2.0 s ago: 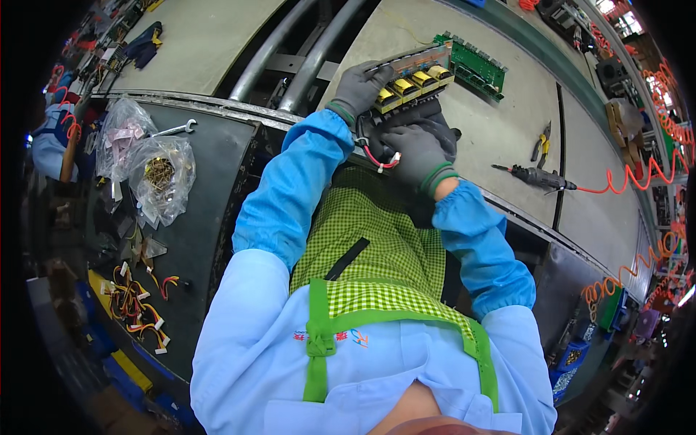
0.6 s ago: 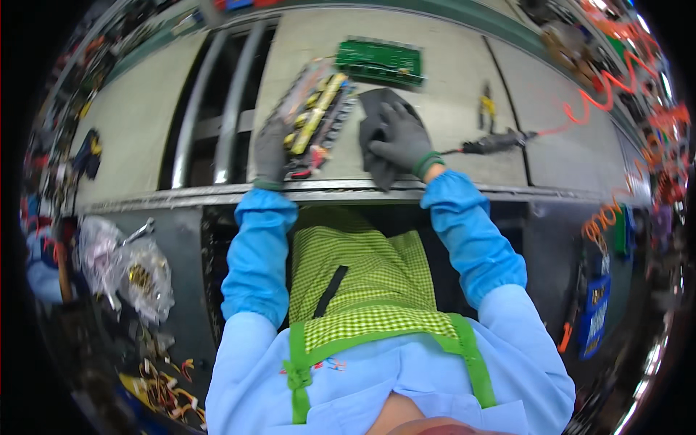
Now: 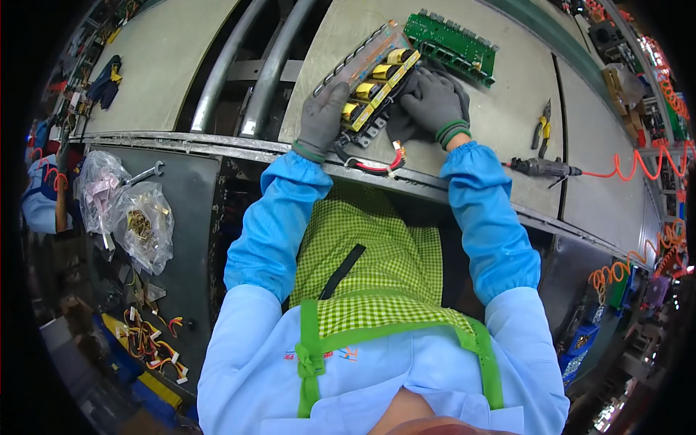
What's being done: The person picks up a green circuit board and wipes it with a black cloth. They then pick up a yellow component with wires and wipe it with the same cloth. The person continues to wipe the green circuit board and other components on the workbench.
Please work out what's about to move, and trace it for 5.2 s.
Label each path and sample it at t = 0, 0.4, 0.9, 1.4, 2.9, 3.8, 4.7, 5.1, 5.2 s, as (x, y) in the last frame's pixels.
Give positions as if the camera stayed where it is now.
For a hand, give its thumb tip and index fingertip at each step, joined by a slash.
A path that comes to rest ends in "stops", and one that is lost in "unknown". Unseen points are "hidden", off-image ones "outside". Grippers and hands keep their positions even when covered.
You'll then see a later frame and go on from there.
circuit board with yellow transformers and wires: (375, 85) (374, 89) (375, 91) (373, 91) (360, 92) (305, 65) (385, 21) (376, 25) (370, 25)
green circuit board: (451, 47) (451, 47) (451, 47) (451, 47) (451, 47) (426, 46) (416, 105) stops
black cloth: (437, 104) (434, 114) (415, 151) (433, 144) (498, 157) (458, 81) (443, 158) (490, 148) (488, 147)
left hand: (342, 87)/(347, 81) (346, 87)/(350, 82) (349, 90)/(355, 85) (347, 88)/(353, 83) (338, 91)/(338, 78) (290, 104)/(286, 89) (345, 27)/(353, 32) (340, 57)/(345, 49) (333, 59)/(337, 51)
right hand: (405, 97)/(415, 73) (387, 124)/(397, 106) (356, 170)/(354, 154) (422, 159)/(422, 147) (508, 140)/(505, 127) (459, 59)/(474, 53) (434, 151)/(453, 129) (503, 121)/(507, 117) (502, 118)/(509, 116)

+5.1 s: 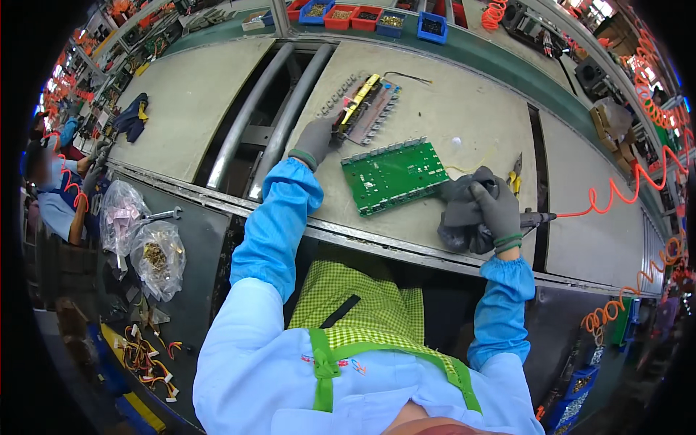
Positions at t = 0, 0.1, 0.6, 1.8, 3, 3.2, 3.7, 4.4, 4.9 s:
green circuit board: (395, 176) (395, 176) (395, 176) (395, 176) (395, 176) (387, 178) (388, 164) (379, 173) (378, 170)
black cloth: (464, 212) (465, 211) (457, 209) (454, 211) (465, 194) (446, 180) (435, 205) (440, 187) (430, 202)
left hand: (335, 134)/(340, 126) (329, 135)/(333, 128) (326, 118)/(329, 120) (411, 110)/(415, 110) (332, 181)/(336, 178) (350, 166)/(360, 168) (368, 158)/(373, 149) (368, 184)/(370, 171) (365, 181)/(367, 171)
right hand: (474, 186)/(482, 181) (475, 183)/(485, 179) (465, 182)/(474, 184) (458, 181)/(468, 182) (471, 174)/(489, 158) (448, 177)/(461, 153) (440, 201)/(446, 174) (411, 188)/(414, 164) (434, 202)/(430, 186)

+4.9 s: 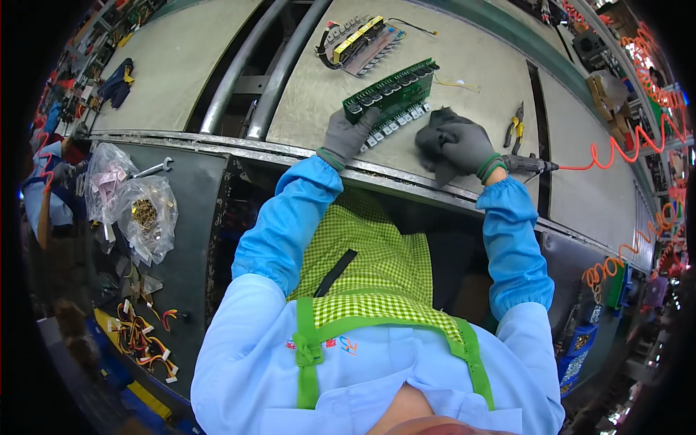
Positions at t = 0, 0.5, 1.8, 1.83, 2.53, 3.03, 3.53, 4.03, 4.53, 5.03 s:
black cloth: (440, 141) (454, 125) (447, 125) (447, 126) (446, 129) (440, 126) (428, 130) (438, 134) (439, 132) (436, 129)
left hand: (377, 113)/(378, 105) (379, 115)/(377, 102) (387, 117)/(380, 93) (386, 117)/(379, 94) (383, 114)/(378, 94) (388, 118)/(382, 94) (385, 112)/(377, 92) (381, 112)/(374, 92) stops
right hand: (446, 141)/(440, 126) (423, 132)/(421, 113) (404, 137)/(403, 116) (404, 141)/(402, 120) (395, 142)/(396, 125) (417, 121)/(420, 102) (410, 128)/(405, 114) (408, 147)/(403, 136) (408, 146)/(399, 133) (398, 156)/(391, 143)

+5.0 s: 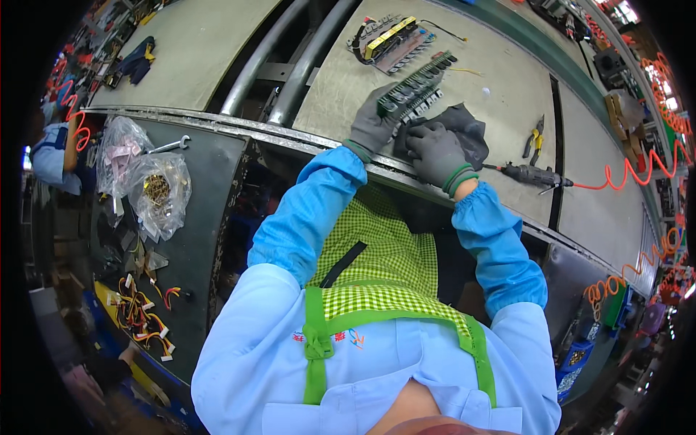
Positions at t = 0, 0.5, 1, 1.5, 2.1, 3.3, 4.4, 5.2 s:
green circuit board: (414, 92) (417, 90) (421, 89) (418, 89) (412, 84) (428, 88) (390, 95) (388, 115)
black cloth: (457, 133) (452, 134) (451, 134) (450, 140) (450, 138) (486, 125) (471, 117) (457, 116)
left hand: (402, 107)/(397, 90) (403, 108)/(398, 90) (404, 108)/(399, 90) (402, 105)/(398, 89) (398, 101)/(397, 93) (373, 58)/(409, 71) (383, 86)/(390, 64) (377, 112)/(370, 95)
right hand: (418, 156)/(411, 142) (403, 158)/(397, 141) (403, 154)/(399, 136) (394, 157)/(391, 137) (396, 154)/(391, 134) (458, 130)/(446, 122) (456, 140)/(459, 113) (442, 95)/(444, 90)

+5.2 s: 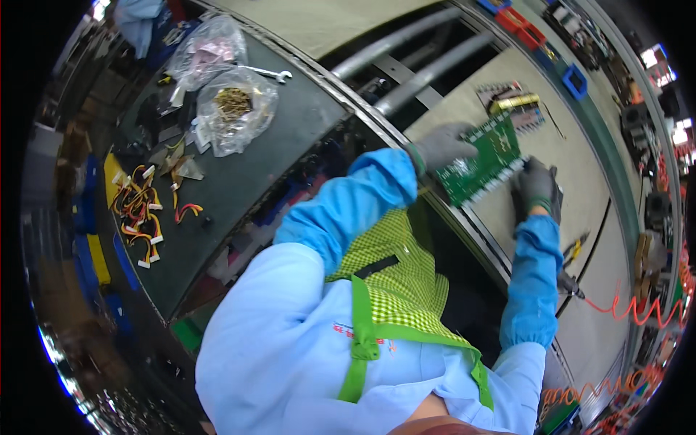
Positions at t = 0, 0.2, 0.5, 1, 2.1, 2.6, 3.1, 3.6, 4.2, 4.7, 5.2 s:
green circuit board: (480, 161) (488, 178) (503, 169) (495, 179) (510, 168) (494, 154) (492, 148) (492, 150) (502, 157) (502, 154) (515, 154)
black cloth: (535, 194) (519, 196) (519, 196) (519, 196) (546, 198) (542, 188) (535, 182) (537, 191) (534, 197) (531, 188) (525, 192)
left hand: (475, 155)/(471, 135) (487, 165)/(487, 158) (466, 190)/(486, 191) (481, 176)/(479, 159) (481, 175)/(498, 142) (472, 161)/(478, 144) (475, 158)/(478, 149) (475, 159)/(477, 148) (481, 164)/(483, 152) (483, 162)/(485, 151) (494, 168)/(499, 152)
right hand: (523, 165)/(525, 161) (551, 128)/(553, 123) (312, 133)/(312, 126) (535, 126)/(532, 110) (509, 192)/(520, 177) (504, 185)/(514, 169) (506, 198)/(508, 186) (501, 178)/(508, 163) (497, 184)/(506, 167) (522, 177)/(524, 169) (485, 186)/(489, 175)

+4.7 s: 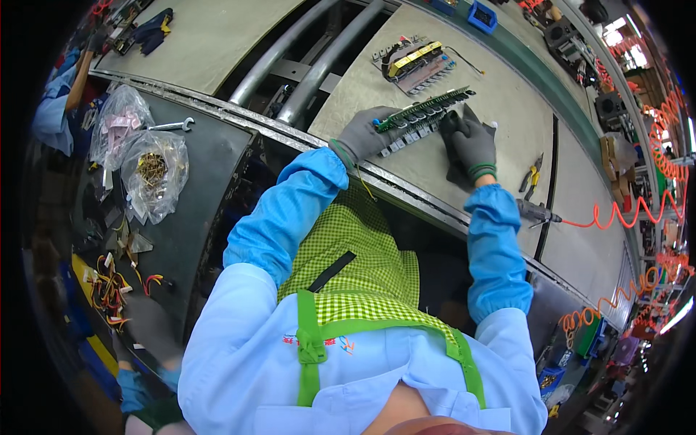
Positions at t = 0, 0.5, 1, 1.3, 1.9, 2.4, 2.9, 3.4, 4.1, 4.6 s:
green circuit board: (423, 117) (437, 113) (423, 118) (434, 122) (432, 116) (433, 111) (440, 115) (438, 109) stops
black cloth: (465, 141) (461, 146) (486, 150) (484, 141) (455, 160) (465, 160) (470, 157) (468, 162) (466, 161) (464, 167)
left hand: (406, 133)/(405, 121) (419, 135)/(420, 117) (411, 134)/(408, 123) (415, 136)/(413, 123) (415, 131)/(413, 116) (417, 129)/(415, 114) (419, 130)/(418, 112) stops
right hand: (454, 133)/(456, 124) (419, 155)/(420, 142) (492, 131)/(494, 124) (442, 138)/(447, 127) (457, 152)/(451, 135) (429, 170)/(425, 155) (437, 158)/(436, 142) (422, 151)/(422, 131) (415, 162)/(414, 140) (409, 161)/(410, 138)

